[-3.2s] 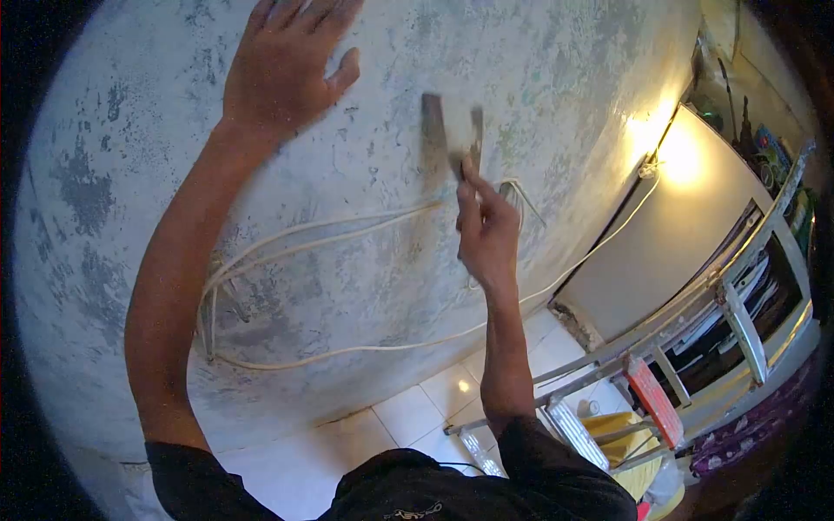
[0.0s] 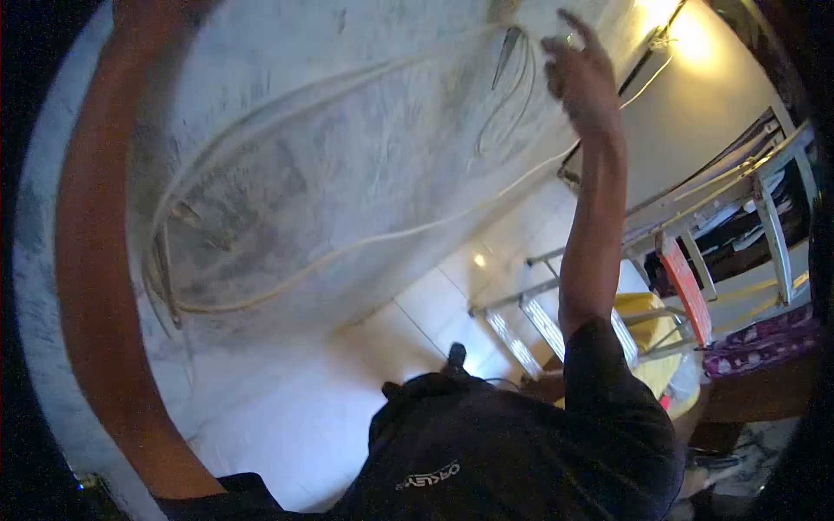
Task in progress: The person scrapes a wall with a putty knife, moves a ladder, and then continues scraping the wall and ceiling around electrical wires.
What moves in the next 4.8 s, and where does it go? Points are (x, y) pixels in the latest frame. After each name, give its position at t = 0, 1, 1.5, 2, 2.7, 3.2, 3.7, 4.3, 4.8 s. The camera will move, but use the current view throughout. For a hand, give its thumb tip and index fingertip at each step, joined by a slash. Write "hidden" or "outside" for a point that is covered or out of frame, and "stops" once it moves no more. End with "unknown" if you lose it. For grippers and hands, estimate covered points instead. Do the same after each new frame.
putty knife with wooden handle: hidden (536, 33) (520, 16) (492, 35) (510, 11) (516, 14) (518, 5) (514, 2) (520, 8)
right hand: (548, 44)/(558, 19) (529, 79)/(543, 44) (514, 48)/(519, 28) (496, 70)/(494, 47) (517, 54)/(509, 34) (523, 47)/(516, 28) (526, 41)/(519, 19) (516, 41)/(506, 24) (526, 43)/(520, 22)

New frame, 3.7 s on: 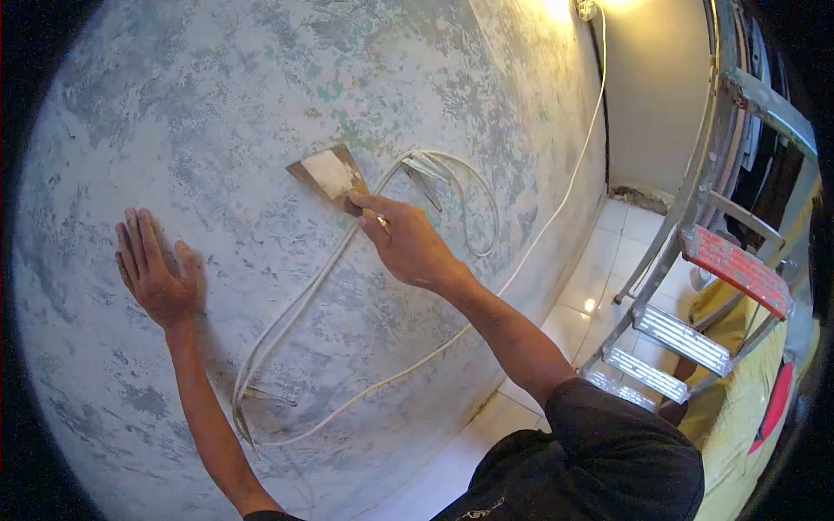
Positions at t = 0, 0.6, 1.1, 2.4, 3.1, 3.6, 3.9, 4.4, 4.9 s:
putty knife with wooden handle: (344, 191) (342, 190) (348, 192) (366, 40) (301, 170) (187, 210) (209, 196) (214, 164) (216, 161)
right hand: (366, 218)/(358, 197) (360, 225)/(355, 207) (368, 220)/(362, 196) (372, 58)/(372, 51) (327, 154)/(325, 132) (165, 194)/(141, 158) (203, 237)/(197, 220) (211, 202)/(214, 178) (222, 205)/(221, 177)

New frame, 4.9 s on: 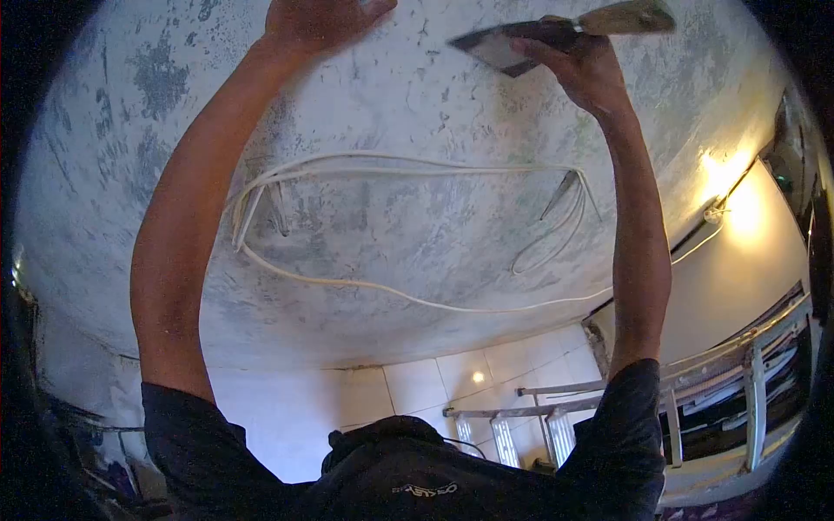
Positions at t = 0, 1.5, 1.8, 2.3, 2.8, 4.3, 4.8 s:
putty knife with wooden handle: (558, 31) (526, 89) (535, 88) (483, 128) (457, 158) (442, 167) (564, 158)
right hand: (517, 49)/(531, 36) (497, 104)/(505, 98) (502, 110)/(512, 103) (464, 147)/(471, 130) (438, 178)/(449, 163) (425, 185)/(430, 175) (512, 160)/(515, 150)

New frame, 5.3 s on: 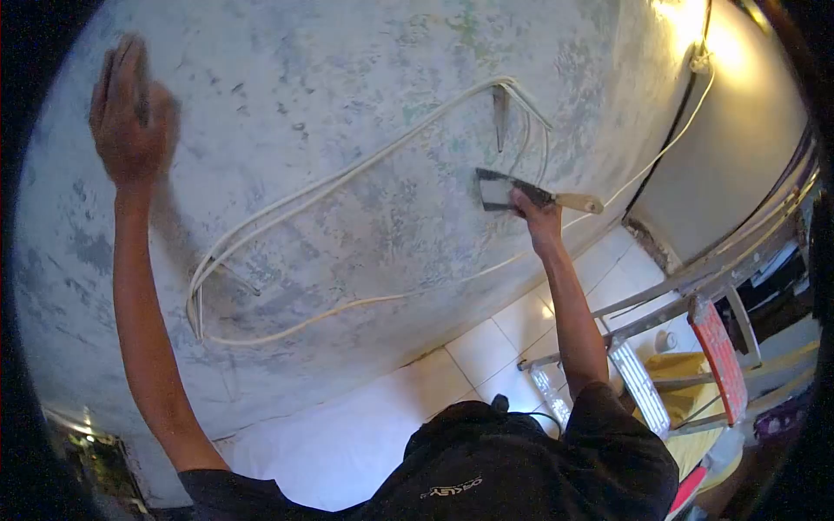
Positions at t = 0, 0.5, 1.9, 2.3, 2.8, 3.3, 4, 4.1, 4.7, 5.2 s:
putty knife with wooden handle: (537, 197) (540, 189) (522, 145) (518, 141) (506, 184) (536, 193) (525, 212) (532, 204) (521, 203) (529, 199)
left hand: (152, 76)/(143, 39) (163, 69)/(152, 29) (152, 75)/(139, 44) (147, 84)/(132, 56) (130, 98)/(117, 73) (129, 92)/(114, 68) (135, 90)/(117, 68) (140, 88)/(119, 64) (140, 90)/(121, 65) (134, 92)/(118, 66)
right hand: (512, 196)/(510, 192) (517, 183)/(514, 181) (511, 156)/(511, 151) (507, 158)/(508, 151) (497, 187)/(502, 178) (515, 196)/(515, 193) (508, 204)/(509, 201) stops

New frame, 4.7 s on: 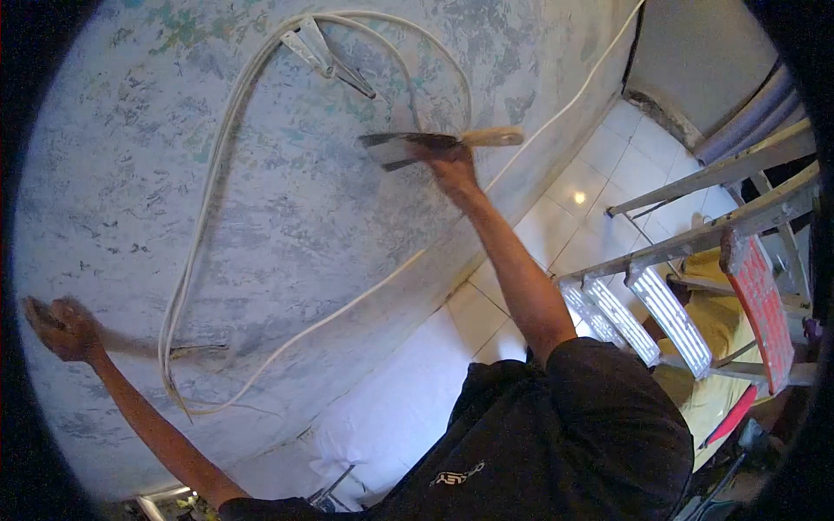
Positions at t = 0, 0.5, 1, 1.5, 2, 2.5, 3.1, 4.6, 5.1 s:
putty knife with wooden handle: (442, 142) (455, 131) (410, 152) (441, 141) (454, 134) (445, 139) (411, 121) (385, 100) (380, 125)
right hand: (416, 146)/(417, 139) (421, 146)/(422, 138) (392, 165)/(392, 155) (411, 154)/(415, 150) (422, 147)/(426, 144) (416, 151)/(417, 145) (386, 132)/(388, 123) (377, 121)/(373, 114) (378, 126)/(374, 122)

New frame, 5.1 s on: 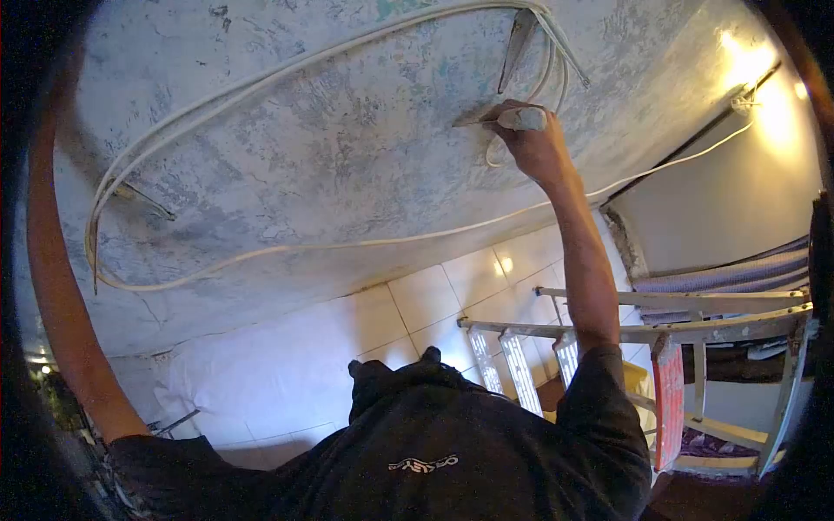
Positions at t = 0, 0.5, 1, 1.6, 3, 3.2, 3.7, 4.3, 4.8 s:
putty knife with wooden handle: (502, 120) (485, 125) (506, 110) (512, 106) (549, 118) (560, 120) (537, 130) (509, 123) (519, 151)
right hand: (500, 119)/(499, 113) (500, 125)/(497, 118) (500, 124)/(499, 118) (502, 119)/(502, 114) (532, 119)/(535, 114) (541, 121)/(544, 118) (528, 129)/(523, 120) (516, 125)/(504, 117) (516, 158)/(519, 152)

